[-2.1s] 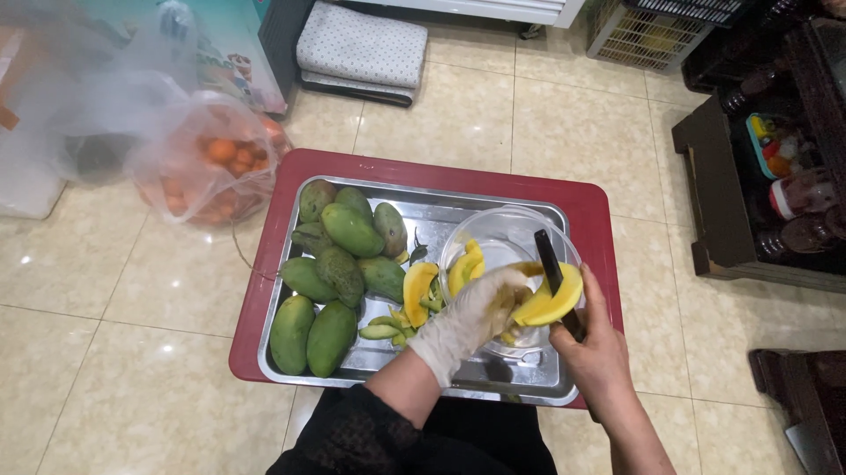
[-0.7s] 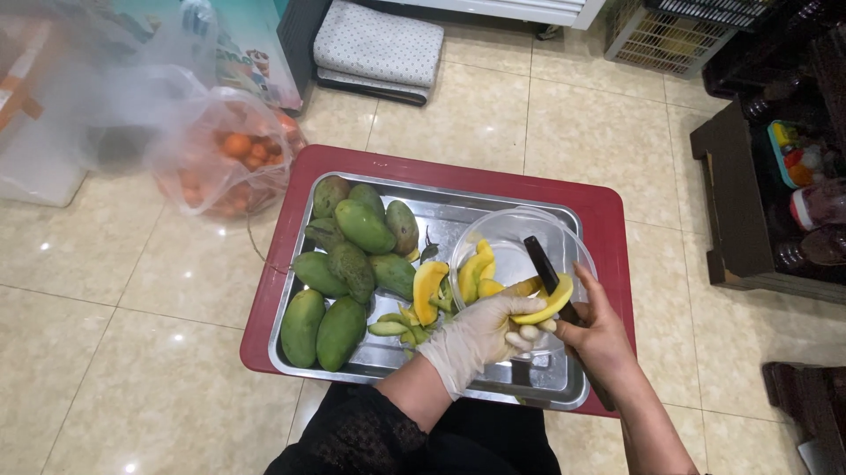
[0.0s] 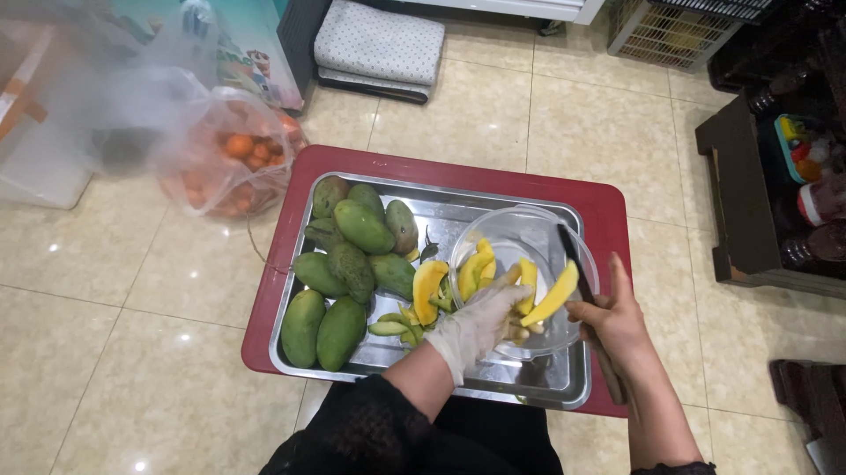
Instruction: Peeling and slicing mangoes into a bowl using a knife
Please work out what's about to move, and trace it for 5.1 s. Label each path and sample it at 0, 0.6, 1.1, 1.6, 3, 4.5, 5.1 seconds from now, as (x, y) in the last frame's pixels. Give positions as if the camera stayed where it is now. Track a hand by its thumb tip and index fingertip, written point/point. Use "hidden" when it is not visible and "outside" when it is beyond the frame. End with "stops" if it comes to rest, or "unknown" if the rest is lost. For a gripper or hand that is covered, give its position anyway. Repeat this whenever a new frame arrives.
knife with dark blade and wooden handle: (588, 311) (615, 328) (619, 342) (610, 344) (529, 319) (539, 297) (511, 353)
peeled yellow mango slice: (554, 296) (541, 271) stops
broad peeled yellow mango piece: hidden (512, 325) (512, 325) (523, 318) (512, 259) (514, 301) (476, 261)
left hand: (533, 286)/(515, 266) (504, 304)/(496, 253) (500, 309)/(507, 290) (503, 326)/(501, 316) (501, 246)/(503, 238) (519, 284)/(508, 284) (454, 236)/(461, 233)
right hand: (568, 306)/(612, 259) (597, 320)/(643, 272) (603, 333)/(642, 285) (609, 322)/(640, 286) (529, 340)/(544, 295) (541, 280)/(552, 257) (515, 364)/(518, 319)

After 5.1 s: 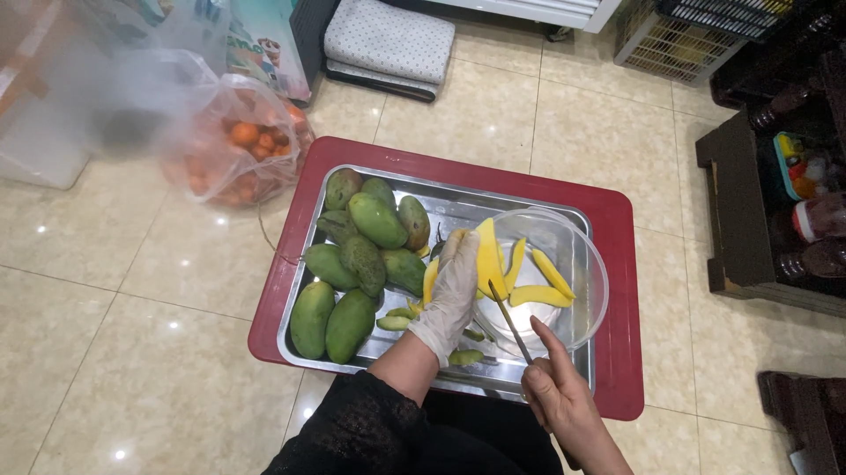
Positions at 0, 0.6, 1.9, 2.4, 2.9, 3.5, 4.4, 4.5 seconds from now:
knife with dark blade and wooden handle: (525, 354) (526, 344) (535, 327) (528, 299) (525, 290) (539, 290) (553, 267) (560, 265)
broad peeled yellow mango piece: (489, 261) (502, 272) (514, 276) (518, 285) (520, 286) (525, 284) (534, 297) (534, 299)
left hand: (470, 236)/(476, 233) (484, 245)/(487, 237) (513, 241)/(537, 243) (520, 248)/(528, 247) (516, 254)/(524, 258) (535, 278)/(538, 273) (542, 307)/(549, 278) (542, 310)/(549, 280)
right hand: (530, 365)/(532, 321) (526, 354)/(533, 306) (534, 338)/(546, 287) (530, 319)/(542, 270) (529, 311)/(539, 263) (541, 322)/(553, 256) (552, 301)/(559, 262) (557, 298)/(565, 263)

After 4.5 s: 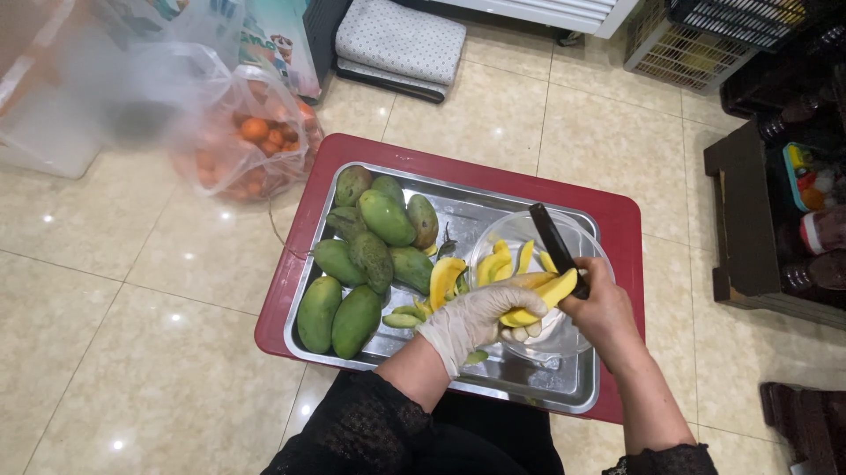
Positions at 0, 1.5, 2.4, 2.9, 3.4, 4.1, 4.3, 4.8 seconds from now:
knife with dark blade and wooden handle: (567, 268) (519, 342) (519, 341) (494, 327) (474, 325) (471, 310) (467, 306) (482, 319)
dark green speckled mango: (373, 261) (373, 261) (373, 261) (375, 252) (408, 263) (419, 276) (416, 275) (425, 290)
left hand: (549, 311)/(556, 282) (460, 305)/(460, 292) (388, 273)/(338, 251) (404, 259)/(356, 249) (433, 284)/(407, 235) (442, 301)/(423, 248) (448, 298)/(426, 246) (451, 318)/(433, 260)
right hand: (564, 300)/(572, 265) (504, 338)/(518, 286) (508, 336)/(528, 278) (486, 316)/(498, 272) (461, 331)/(470, 282) (458, 317)/(470, 273) (452, 309)/(463, 267) (449, 281)/(442, 265)

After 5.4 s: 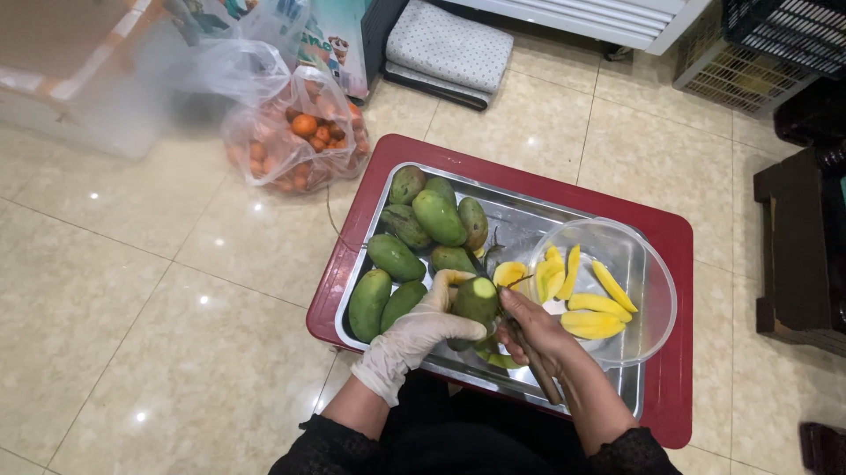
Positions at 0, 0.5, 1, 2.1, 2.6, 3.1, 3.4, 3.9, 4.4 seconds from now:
knife with dark blade and wooden handle: (521, 335) (527, 316) (525, 307) (521, 320) (521, 318) (517, 299) (511, 283) (519, 297) (513, 279)
dark green speckled mango: (473, 309) (485, 319) (484, 274) (468, 262) (468, 259) (473, 260) (478, 262) (461, 259) (471, 269)
left hand: (483, 333)/(474, 280) (486, 334)/(486, 281) (466, 263)/(485, 258) (454, 233)/(468, 245) (453, 231)/(467, 240) (465, 229)/(466, 246) (473, 226)/(473, 241) (457, 226)/(459, 243) (473, 233)/(470, 246)
right hand: (500, 289)/(493, 294) (510, 296)/(501, 307) (507, 283)/(508, 285) (509, 330)/(522, 282) (510, 328)/(519, 283) (502, 305)/(513, 263) (494, 289)/(506, 252) (502, 307)/(515, 266) (499, 283)/(507, 249)

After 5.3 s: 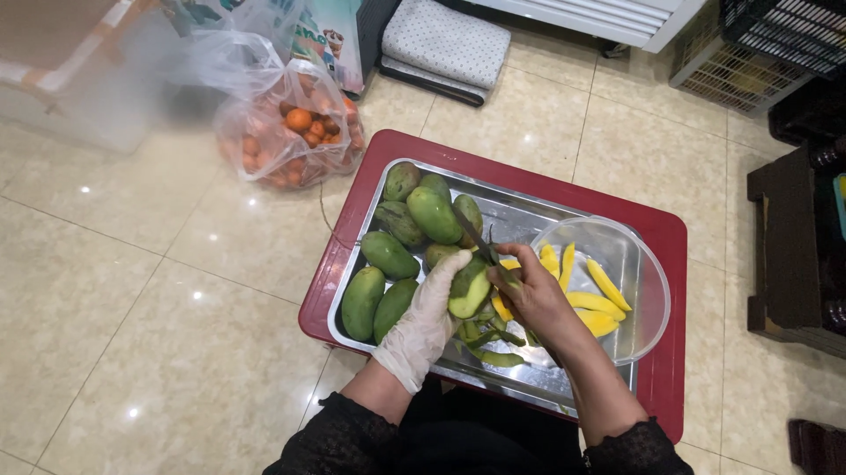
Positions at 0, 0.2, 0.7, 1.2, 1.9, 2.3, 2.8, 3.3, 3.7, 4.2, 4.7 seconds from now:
knife with dark blade and wooden handle: (501, 274) (500, 277) (510, 290) (513, 291) (511, 288) (510, 290) (518, 308) (544, 316) (528, 338) (530, 334) (526, 319)
dark green speckled mango: (469, 286) (460, 282) (465, 286) (467, 287) (458, 289) (449, 280) (436, 268) (463, 271) (478, 264) (479, 271) (483, 276)
left hand: (476, 248)/(474, 254) (467, 246)/(466, 251) (464, 254)/(466, 254) (468, 260)/(471, 255) (459, 265)/(464, 256) (454, 255)/(458, 250) (425, 243)/(441, 245) (453, 246)/(461, 258) (466, 233)/(478, 241) (466, 241)/(475, 248) (471, 246)/(483, 259)
right hand: (486, 267)/(493, 253) (492, 276)/(492, 244) (500, 269)/(495, 255) (506, 269)/(500, 262) (501, 267)/(499, 271) (499, 276)/(499, 267) (501, 283)/(515, 261) (535, 292)/(545, 270) (515, 347)/(522, 295) (511, 343)/(523, 295) (510, 326)/(518, 284)

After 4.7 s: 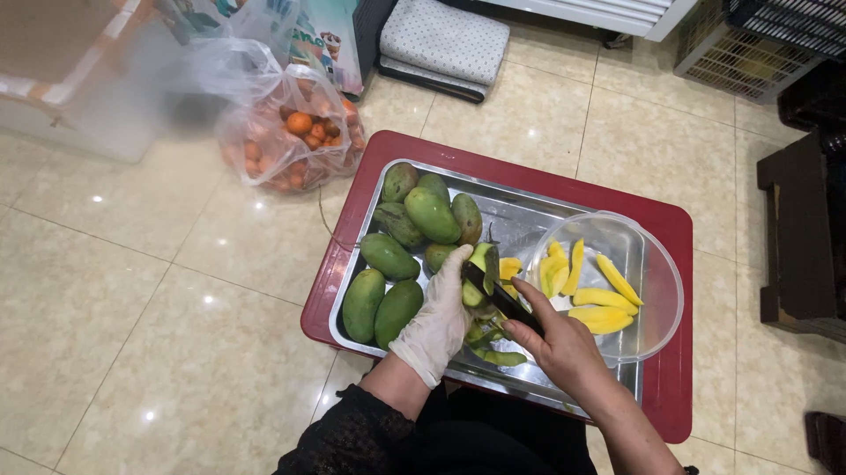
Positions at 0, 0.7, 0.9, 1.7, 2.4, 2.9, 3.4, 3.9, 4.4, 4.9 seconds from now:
knife with dark blade and wooden handle: (524, 317) (509, 291) (512, 300) (509, 292) (520, 312) (510, 318) (513, 319) (504, 344) (491, 348) (496, 333)
dark green speckled mango: (480, 274) (481, 277) (468, 272) (474, 284) (474, 288) (458, 303) (449, 304) (433, 289) (438, 283) (449, 282)
left hand: (467, 246)/(479, 258) (477, 245)/(488, 243) (468, 237)/(477, 238) (467, 253)/(474, 248) (469, 261)/(476, 252) (455, 273)/(467, 280) (438, 278)/(462, 295) (413, 263)/(442, 268) (412, 258)/(432, 268) (424, 261)/(443, 260)
right hand: (507, 324)/(515, 282) (492, 290)/(502, 256) (497, 303)/(504, 264) (498, 282)/(499, 253) (507, 274)/(503, 251) (495, 278)/(487, 273) (508, 283)/(500, 299) (497, 321)/(486, 297) (473, 359)/(482, 308) (481, 342)/(485, 295)

